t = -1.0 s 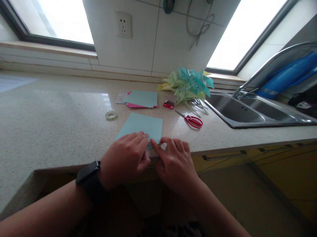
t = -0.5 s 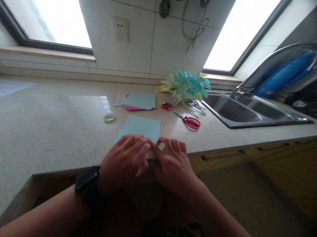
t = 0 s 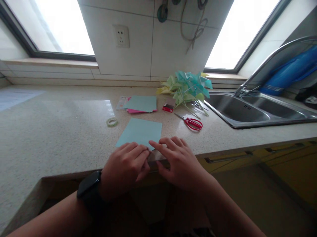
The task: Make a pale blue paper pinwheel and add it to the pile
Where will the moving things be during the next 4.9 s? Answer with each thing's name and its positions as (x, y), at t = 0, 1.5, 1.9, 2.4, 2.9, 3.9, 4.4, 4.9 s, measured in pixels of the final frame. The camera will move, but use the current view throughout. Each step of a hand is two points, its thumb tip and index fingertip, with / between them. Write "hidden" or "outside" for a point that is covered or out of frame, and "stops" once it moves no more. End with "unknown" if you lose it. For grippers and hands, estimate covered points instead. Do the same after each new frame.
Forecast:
pale blue paper sheet: (141, 134) (148, 133) (147, 132) (146, 132) (153, 132) stops
left hand: (146, 160)/(151, 156) (147, 159)/(152, 155) (145, 159)/(151, 151) (145, 158)/(152, 146) (149, 167)/(154, 149) (154, 164)/(158, 149) (154, 162)/(159, 147) (154, 162)/(160, 147)
right hand: (159, 161)/(150, 143) (162, 163)/(153, 152) (161, 163)/(152, 148) (159, 164)/(152, 144) (157, 168)/(152, 148) (170, 145)/(163, 137) stops

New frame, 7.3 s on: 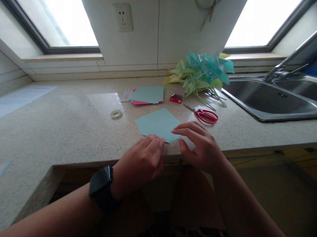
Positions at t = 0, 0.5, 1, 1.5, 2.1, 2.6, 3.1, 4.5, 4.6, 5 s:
left hand: (161, 156)/(166, 141) (158, 157)/(162, 150) (157, 157)/(159, 149) (154, 156)/(160, 149) (153, 153)/(162, 146) (151, 152)/(160, 144) (155, 154)/(161, 143) (160, 156)/(164, 141) stops
right hand: (180, 141)/(172, 134) (172, 154)/(160, 146) (173, 157)/(160, 147) (173, 154)/(159, 148) (172, 151)/(160, 144) (172, 152)/(160, 143) (172, 151)/(161, 142) (173, 149)/(163, 140) stops

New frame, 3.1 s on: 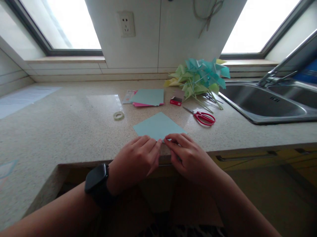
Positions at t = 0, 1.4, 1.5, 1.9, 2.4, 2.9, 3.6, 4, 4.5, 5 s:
left hand: (157, 154)/(162, 143) (161, 156)/(165, 142) (161, 155)/(165, 142) (162, 156)/(164, 141) (161, 159)/(165, 140) (159, 158)/(165, 139) (159, 154)/(163, 141) (152, 148)/(156, 142) (151, 146)/(156, 137) (151, 144)/(155, 139)
right hand: (173, 151)/(163, 142) (173, 149)/(164, 140) (173, 149)/(164, 140) (172, 149)/(164, 139) (172, 149)/(165, 138) (173, 149)/(164, 139) (171, 150)/(163, 139) (170, 147)/(165, 143) (169, 146)/(163, 136) (166, 141)/(163, 138)

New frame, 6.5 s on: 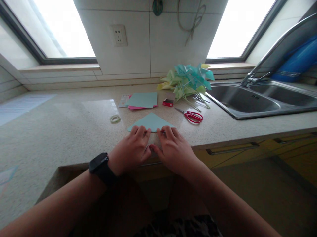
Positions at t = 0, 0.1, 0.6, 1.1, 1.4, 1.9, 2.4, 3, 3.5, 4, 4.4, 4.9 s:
pale blue paper sheet: (152, 124) (151, 124) (152, 123) (152, 123) (152, 122) (153, 126) (155, 130) (154, 130) stops
left hand: (150, 146)/(151, 132) (150, 146)/(151, 131) (150, 146)/(152, 136) (150, 146)/(152, 133) (151, 146)/(153, 134) (152, 153)/(152, 137) (149, 154)/(153, 139) (150, 155)/(154, 136) (151, 155)/(155, 138) (151, 154)/(156, 137) stops
right hand: (152, 145)/(157, 130) (153, 144)/(157, 130) (153, 143)/(157, 136) (152, 142)/(156, 131) (153, 141)/(156, 130) (156, 146)/(158, 138) (165, 151)/(160, 139) (164, 153)/(160, 136) (163, 153)/(160, 140) (165, 154)/(160, 137) (165, 153)/(160, 136) (162, 153)/(160, 134)

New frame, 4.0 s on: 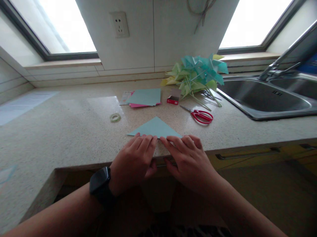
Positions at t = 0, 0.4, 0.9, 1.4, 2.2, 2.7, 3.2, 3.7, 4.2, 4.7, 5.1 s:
pale blue paper sheet: (156, 130) (156, 130) (156, 128) (155, 128) (155, 127) (155, 126) (154, 125) (154, 125) (154, 124) (153, 123) (157, 133)
left hand: (152, 159)/(158, 139) (152, 159)/(157, 139) (154, 160)/(158, 138) (156, 160)/(158, 135) (154, 160)/(157, 135) (155, 160)/(157, 133) (155, 160)/(157, 133) (154, 159)/(157, 134) (153, 157)/(157, 133) (158, 153)/(156, 131) (156, 162)/(154, 144)
right hand: (167, 159)/(162, 140) (167, 158)/(162, 139) (165, 158)/(162, 136) (163, 159)/(161, 134) (160, 157)/(162, 137) (158, 156)/(163, 132) (154, 153)/(163, 129) (153, 153)/(161, 133) (153, 152)/(162, 129) (155, 144)/(162, 127) (161, 158)/(162, 143)

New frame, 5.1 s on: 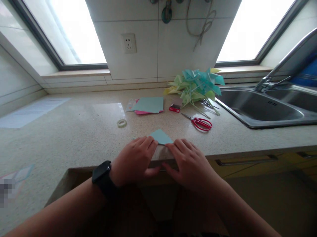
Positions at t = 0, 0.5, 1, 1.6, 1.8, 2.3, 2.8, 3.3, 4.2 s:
pale blue paper sheet: (161, 138) (164, 151) (171, 159) (176, 178) (176, 179) (174, 178) (174, 176) stops
left hand: (160, 165)/(158, 148) (159, 161)/(156, 163) (162, 163)/(163, 167) (178, 176)/(176, 181) (179, 179)/(177, 180) (180, 179)/(182, 177) (180, 182)/(175, 175) (178, 175)/(176, 178) (178, 178)/(180, 178)
right hand: (165, 162)/(166, 148) (176, 162)/(172, 164) (185, 157)/(195, 140) (174, 169)/(172, 172) (173, 168)/(173, 173) (171, 169)/(169, 169) (170, 165)/(171, 170) (171, 167)/(170, 168) (170, 167)/(169, 168)

